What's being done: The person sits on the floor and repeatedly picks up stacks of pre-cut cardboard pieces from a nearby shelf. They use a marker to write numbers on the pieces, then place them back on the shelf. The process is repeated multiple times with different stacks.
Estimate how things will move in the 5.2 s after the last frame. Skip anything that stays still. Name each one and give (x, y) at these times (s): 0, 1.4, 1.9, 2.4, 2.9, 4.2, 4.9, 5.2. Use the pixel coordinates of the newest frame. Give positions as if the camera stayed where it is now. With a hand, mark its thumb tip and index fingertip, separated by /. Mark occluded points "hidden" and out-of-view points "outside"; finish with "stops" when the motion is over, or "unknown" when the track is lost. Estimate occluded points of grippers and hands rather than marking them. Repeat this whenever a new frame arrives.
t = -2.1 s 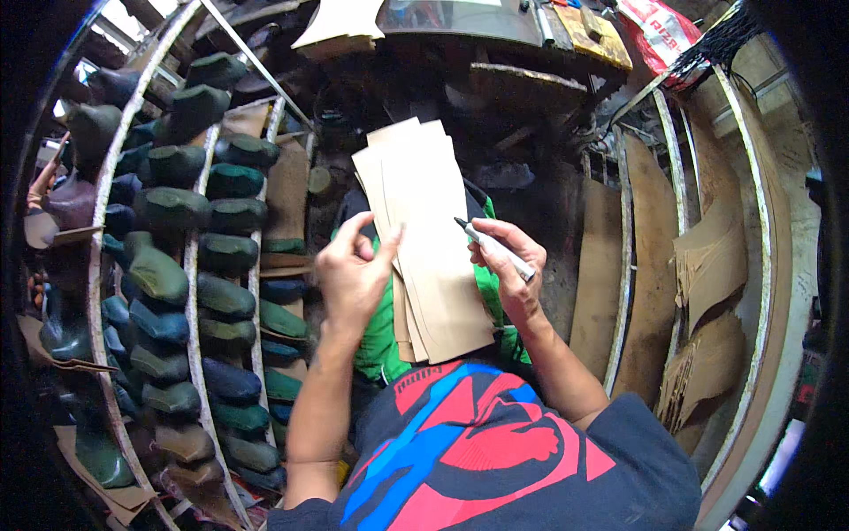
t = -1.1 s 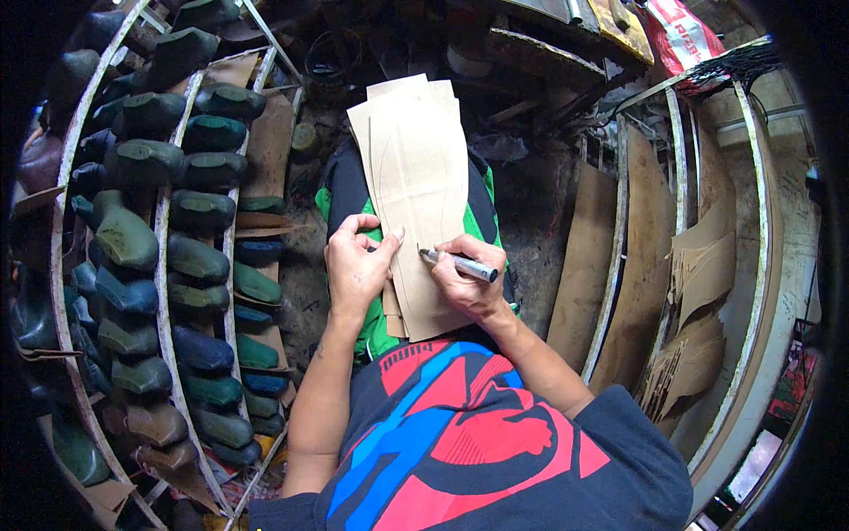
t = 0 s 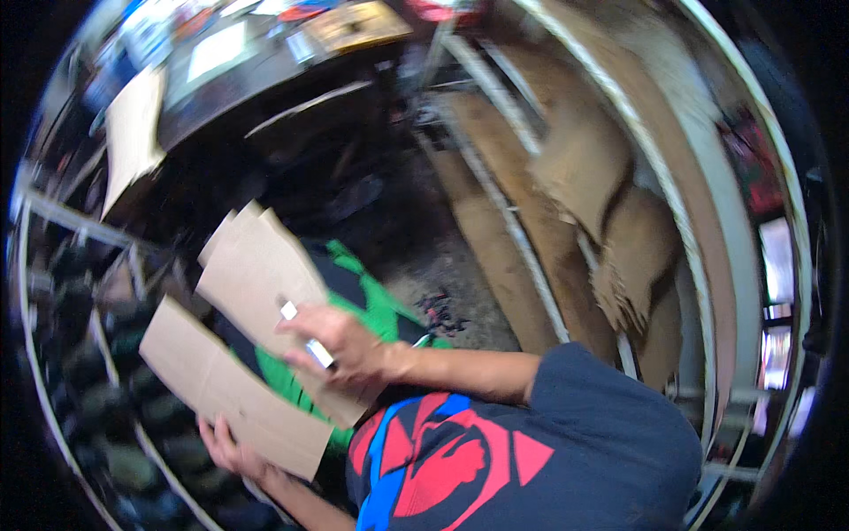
silver marker pen: (306, 335) (295, 335) (301, 315) (354, 271) (343, 268) (332, 236) (413, 171) (409, 155)
stack of tan cardboard pieces: (272, 292) (284, 298) (269, 302) (287, 321) (297, 303) (285, 312) (267, 333) (288, 321)
creased cardboard piece with tally mark: (232, 392) (234, 369) (238, 372) (233, 384) (255, 356) (287, 334) (270, 350) (280, 339)
left hand: (217, 419)/(206, 404) (226, 374)/(222, 361) (225, 395)/(220, 385) (221, 406)/(218, 399) (242, 378)/(240, 370) (257, 318)/(244, 307) (226, 341)/(218, 323) (254, 317)/(239, 313)
right hand: (295, 356)/(286, 327) (293, 362)/(284, 326) (291, 347)/(287, 296) (318, 292)/(334, 249) (309, 285)/(324, 244) (301, 256)/(309, 226) (380, 177)/(396, 158) (370, 163)/(383, 142)

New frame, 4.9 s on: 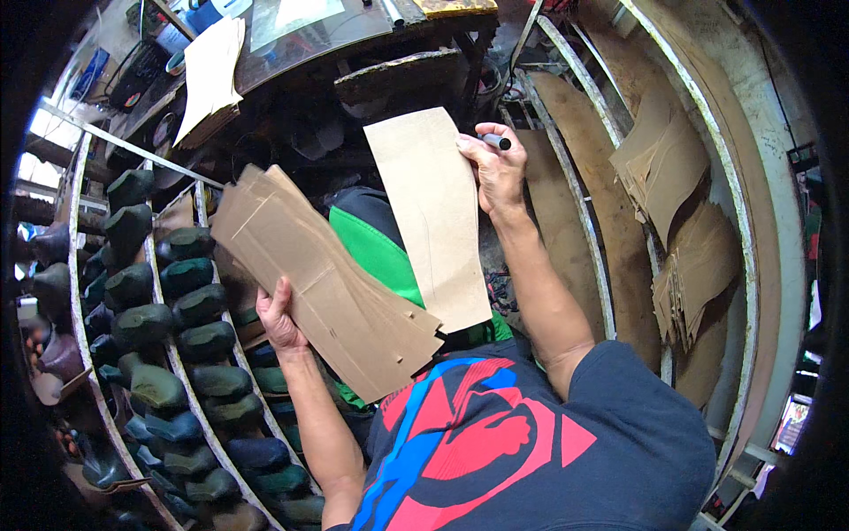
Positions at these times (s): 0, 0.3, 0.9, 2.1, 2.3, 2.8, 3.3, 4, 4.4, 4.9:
silver marker pen: (495, 141) (493, 124) (354, 176) (397, 284) (400, 282) (388, 285) (390, 287) (422, 260) (421, 264) (423, 250)
stack of tan cardboard pieces: (325, 279) (349, 270) (354, 294) (342, 283) (341, 283) (333, 289) (339, 272) (345, 269) stops
cardboard piece with traced curve: (435, 216) (434, 203) (348, 268) (343, 267) (342, 267) (332, 272) (314, 288) hidden hidden hidden
left hand: (283, 280)/(277, 262) (315, 261)/(300, 255) (326, 297)/(312, 300) (336, 299)/(322, 309) (336, 298)/(321, 307) (317, 320)/(317, 327) (313, 310)/(296, 306) unknown
right hand: (461, 141)/(478, 126) (453, 126)/(468, 108) (333, 180)/(340, 165) (377, 288)/(379, 283) (379, 283)/(383, 283) (369, 298)/(360, 271) (386, 302)/(367, 275) (400, 257)/(389, 236) (399, 255)/(386, 237) (398, 249)/(388, 231)

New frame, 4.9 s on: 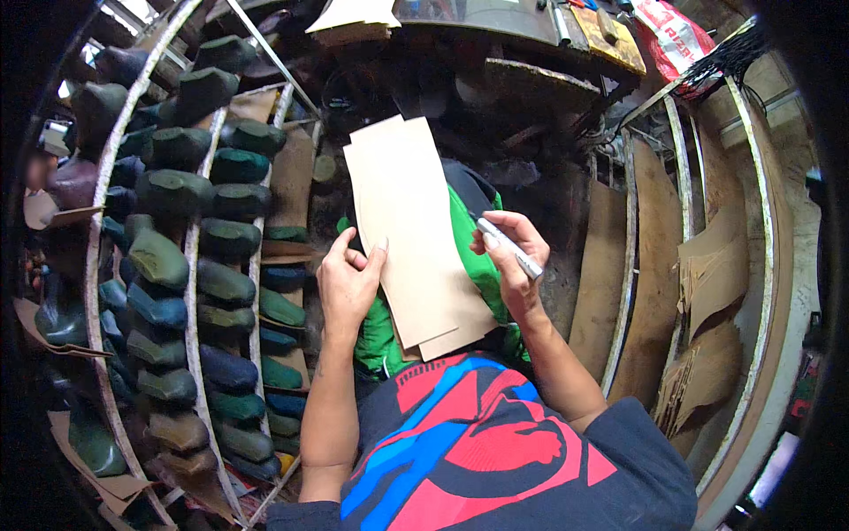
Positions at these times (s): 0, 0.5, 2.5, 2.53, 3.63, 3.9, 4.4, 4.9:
silver marker pen: (508, 247) (446, 268) (468, 267) (469, 268) (448, 279) (445, 281) (475, 266) (479, 264)
stack of tan cardboard pieces: (414, 236) (412, 234) (418, 216) (420, 215) (415, 234) (414, 235) (416, 232) (416, 227)
curved cardboard piece with V mark: hidden hidden hidden hidden (403, 247) (402, 248) (398, 246) (337, 216)
left hand: (380, 246)/(355, 233) (392, 252)/(374, 242) (336, 273)/(326, 249) (345, 270)/(342, 252) (394, 267)/(374, 242) (394, 267)/(373, 243) (382, 266)/(365, 239) (335, 251)/(294, 207)
right hand: (488, 236)/(483, 216) (430, 265)/(429, 258) (429, 294)/(454, 243) (428, 294)/(456, 241) (429, 279)/(428, 271) (431, 278)/(430, 273) (466, 258)/(456, 258) (471, 257)/(462, 259)

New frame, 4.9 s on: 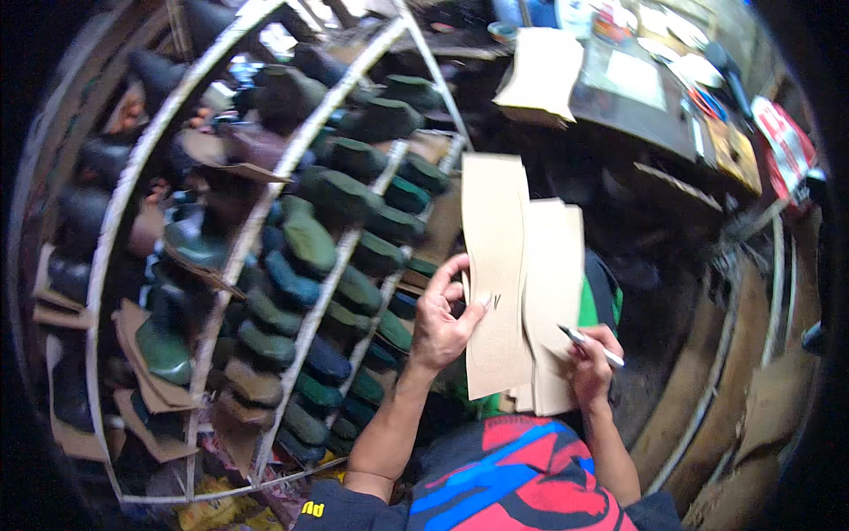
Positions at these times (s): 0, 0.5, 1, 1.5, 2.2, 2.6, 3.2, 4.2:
silver marker pen: (592, 346) (590, 344) (589, 344) (595, 338) (599, 289) (716, 135) stops
stack of tan cardboard pieces: (550, 299) (550, 299) (550, 299) (550, 299) (550, 299) (550, 299) (568, 292) (581, 290)
curved cardboard piece with V mark: (495, 272) (46, 156) hidden hidden hidden hidden hidden hidden
black marker cap: hidden hidden hidden (542, 301) (564, 272) hidden hidden hidden
right hand: (586, 340)/(578, 340) (585, 335)/(580, 332) (585, 335)/(579, 331) (593, 338)/(591, 317) (611, 277)/(601, 286) (704, 132)/(711, 120) (585, 321)/(568, 299) (600, 319)/(598, 292)

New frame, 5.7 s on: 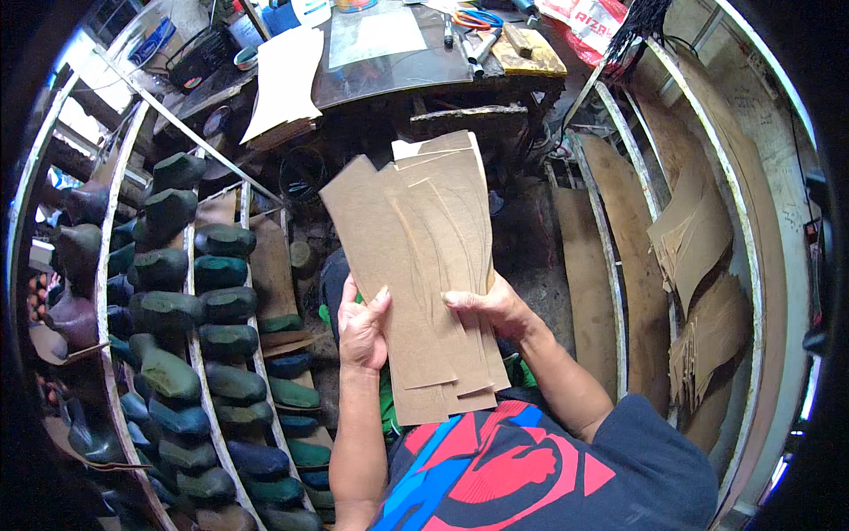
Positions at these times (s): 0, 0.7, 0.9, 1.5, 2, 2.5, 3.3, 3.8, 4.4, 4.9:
stack of tan cardboard pieces: (422, 272) (440, 264) (414, 274) (409, 276) (363, 306) (270, 186) (280, 82) stops
thick stack of traced cardboard pieces: (690, 239) (690, 239) (690, 239) (690, 239) (690, 239) (690, 239) (690, 239) (699, 239) (692, 233) (482, 283)
left hand: (379, 292)/(361, 262) (348, 300)/(349, 270) (373, 298)/(365, 271) (366, 298)/(358, 270) (346, 300)/(350, 275) (254, 204)/(239, 177) (223, 69)/(214, 54) (398, 314)/(398, 303) (516, 276)/(517, 270) (400, 290)/(411, 286)
right hand: (456, 302)/(443, 265) (463, 276)/(455, 255) (453, 270)/(438, 258) (458, 269)/(445, 256) (456, 259)/(436, 263) (463, 270)/(457, 288) (579, 277)/(581, 279) (651, 240)/(683, 231) (650, 286)/(680, 238) (454, 383)/(451, 342)

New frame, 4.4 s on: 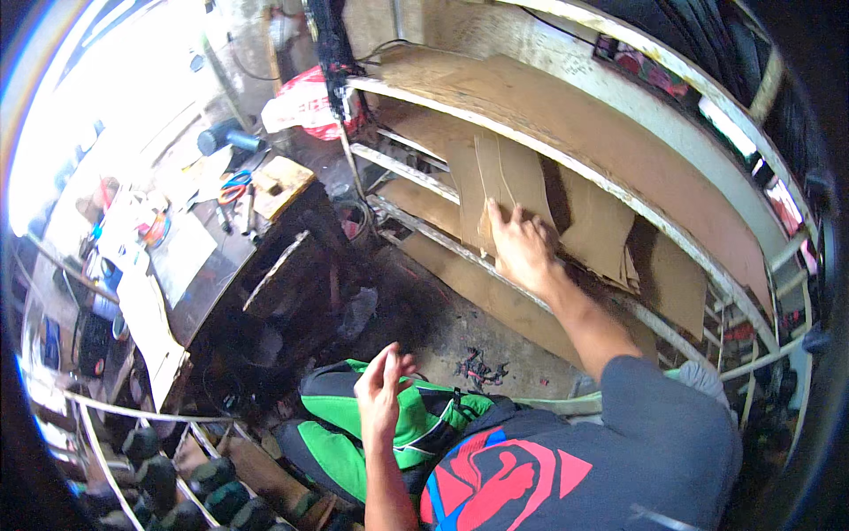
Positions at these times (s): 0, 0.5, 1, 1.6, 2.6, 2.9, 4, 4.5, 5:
thick stack of traced cardboard pieces: (501, 186) (370, 384) (327, 423) (331, 419) (339, 425) (342, 431) (335, 425) (336, 424) (324, 425)
left hand: (391, 358)/(396, 347) (335, 427)/(342, 417) (331, 466)/(326, 449) (335, 435)/(287, 446) (288, 519)/(278, 509) (344, 468)/(300, 472) (336, 473)/(287, 475) (321, 474)/(290, 476) (379, 436)/(291, 452)
right hand: (506, 257)/(494, 201) (403, 464)/(377, 440) (330, 392)/(317, 403) (358, 413)/(333, 424) (354, 418)/(340, 427) (355, 423)/(341, 428) (356, 427)/(335, 422) (356, 406)/(337, 417) (357, 417)/(337, 421)

